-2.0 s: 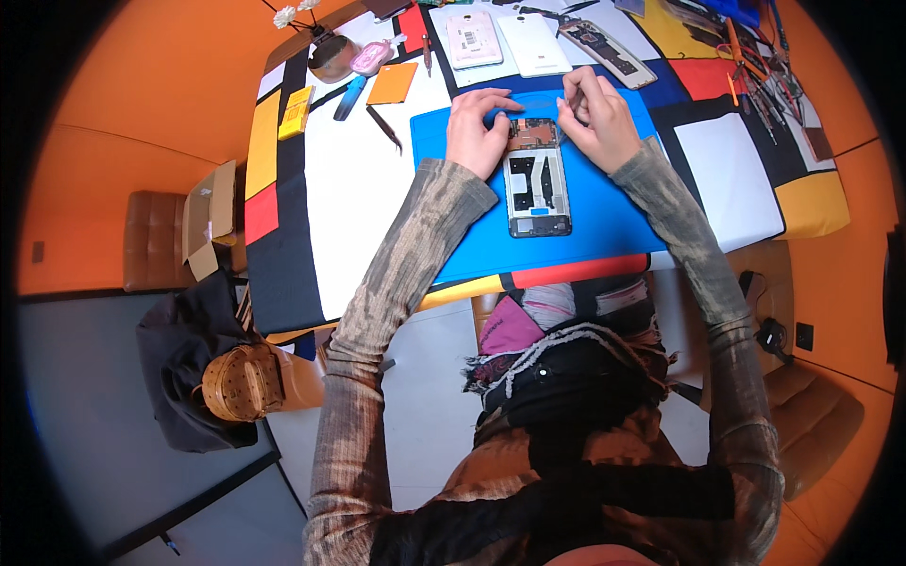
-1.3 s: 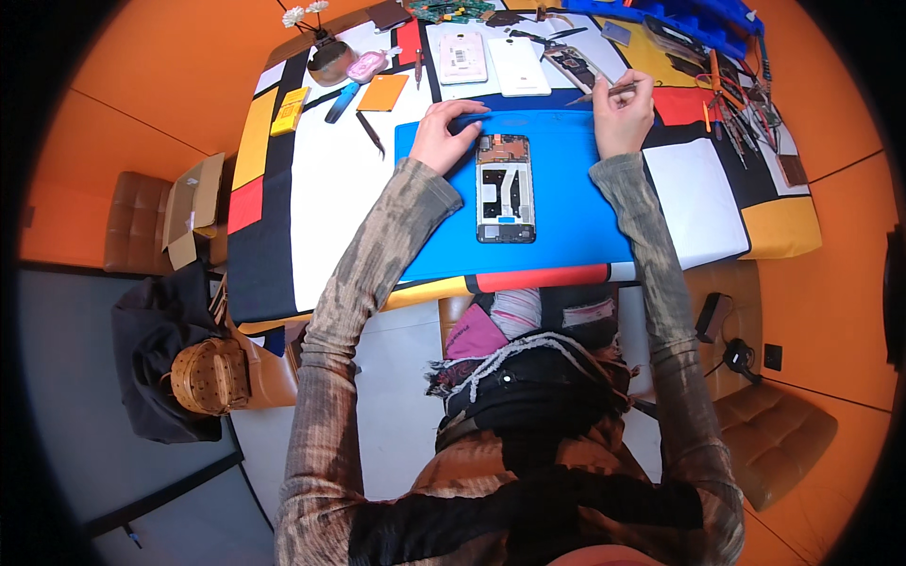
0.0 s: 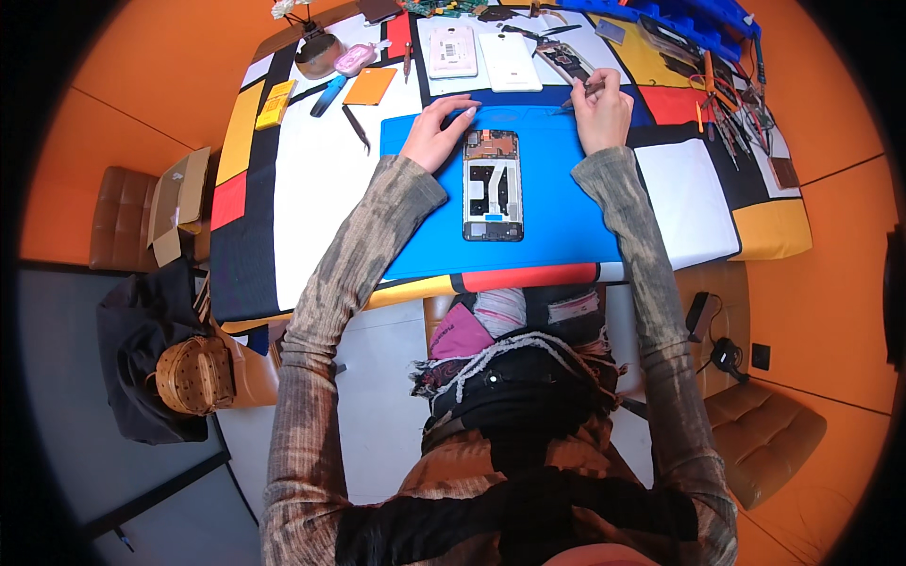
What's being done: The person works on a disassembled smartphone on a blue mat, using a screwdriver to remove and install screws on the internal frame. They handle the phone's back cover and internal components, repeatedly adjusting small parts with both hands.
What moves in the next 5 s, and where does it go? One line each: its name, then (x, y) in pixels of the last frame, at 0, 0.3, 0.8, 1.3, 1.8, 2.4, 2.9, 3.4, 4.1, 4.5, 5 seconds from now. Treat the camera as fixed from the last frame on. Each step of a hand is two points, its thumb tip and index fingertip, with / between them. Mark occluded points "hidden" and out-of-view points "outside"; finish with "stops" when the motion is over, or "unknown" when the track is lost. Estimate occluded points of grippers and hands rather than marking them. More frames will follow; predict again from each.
thin metal precision screwdriver: (583, 96) (585, 94) (572, 102) (564, 100) (562, 97) (563, 99) (560, 94) (550, 96) (553, 97) (555, 100) (515, 112)
left hand: (472, 114)/(476, 104) (469, 116)/(475, 108) (471, 122)/(477, 112) (514, 128)/(511, 109) (521, 126)/(519, 118) (516, 116)/(501, 110) (520, 125)/(509, 113) (523, 129)/(507, 117) (525, 127)/(509, 115) (474, 99)/(476, 96) (475, 148)/(493, 102)
right hand: (576, 84)/(591, 82) (579, 79)/(595, 84) (575, 88)/(592, 85) (563, 94)/(582, 89) (557, 93)/(574, 88) (568, 91)/(585, 88) (558, 87)/(576, 84) (547, 91)/(566, 88) (549, 93)/(568, 85) (546, 93)/(567, 82) (502, 115)/(518, 99)

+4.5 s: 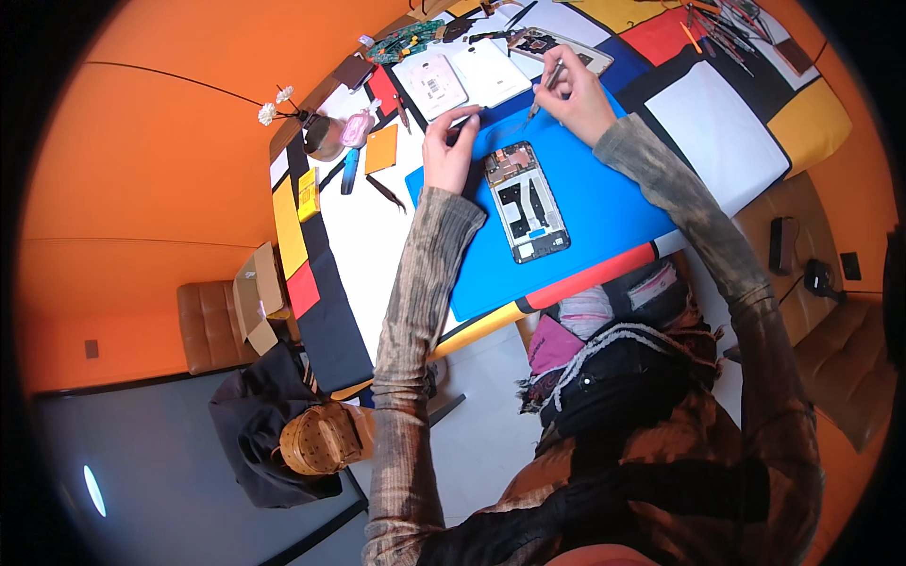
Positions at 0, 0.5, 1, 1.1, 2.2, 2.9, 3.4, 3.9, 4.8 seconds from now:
thin metal precision screwdriver: (544, 93) (511, 123) stops
left hand: (474, 123)/(476, 119) (497, 170)/(493, 119) (493, 164)/(492, 121) (491, 160)/(492, 124) (482, 152)/(490, 132) stops
right hand: (532, 90)/(545, 70) (502, 131)/(508, 110) (502, 133)/(500, 116) (503, 135)/(501, 117) (503, 136)/(499, 120) stops

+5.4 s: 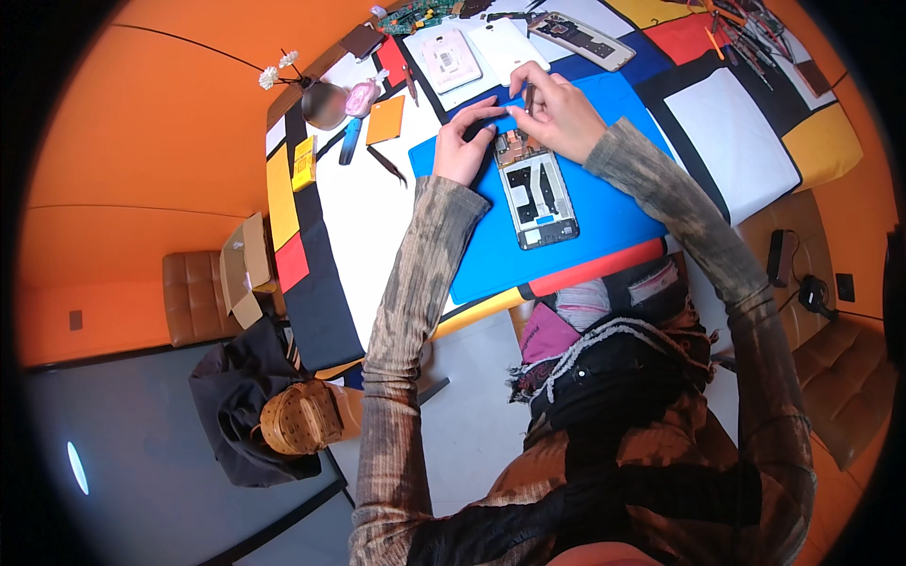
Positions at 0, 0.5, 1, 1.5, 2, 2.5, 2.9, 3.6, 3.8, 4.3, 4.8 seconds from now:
thin metal precision screwdriver: (528, 102) (557, 61) (548, 68) (530, 82) (529, 83) (532, 84) (524, 90) (522, 93) (520, 94) (524, 90) (526, 88)
left hand: (491, 131)/(502, 111) (482, 126)/(492, 106) (503, 127)/(500, 113) (513, 133)/(505, 128) unknown
right hand: (513, 112)/(520, 94) (546, 54)/(559, 44) (535, 60)/(553, 49) (513, 78)/(532, 66) (513, 80)/(531, 67) (515, 82)/(531, 67) (506, 93)/(522, 79) (503, 98)/(516, 83) (504, 99)/(515, 85) (508, 92)/(519, 77) (511, 87)/(524, 73)

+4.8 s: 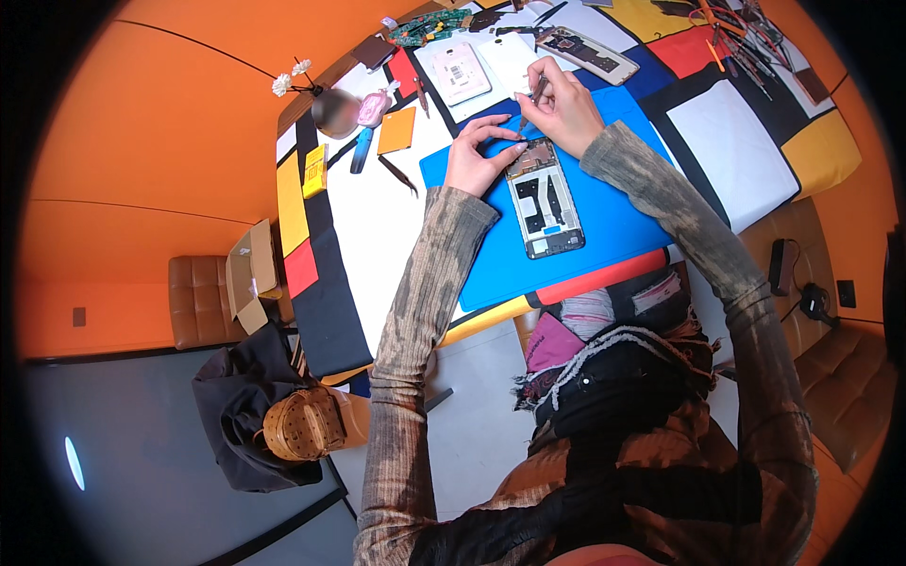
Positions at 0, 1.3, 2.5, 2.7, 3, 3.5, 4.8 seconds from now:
thin metal precision screwdriver: (534, 102) (533, 100) (530, 106) (530, 106) (529, 107) (513, 120) (517, 111)
left hand: (523, 151)/(518, 138) (521, 149)/(514, 140) (497, 143)/(507, 130) unknown
right hand: (519, 100)/(532, 86) (518, 100)/(528, 87) (515, 109)/(521, 95) (514, 110)/(521, 97) (514, 112)/(520, 99) (510, 126)/(499, 109) (508, 121)/(505, 98)

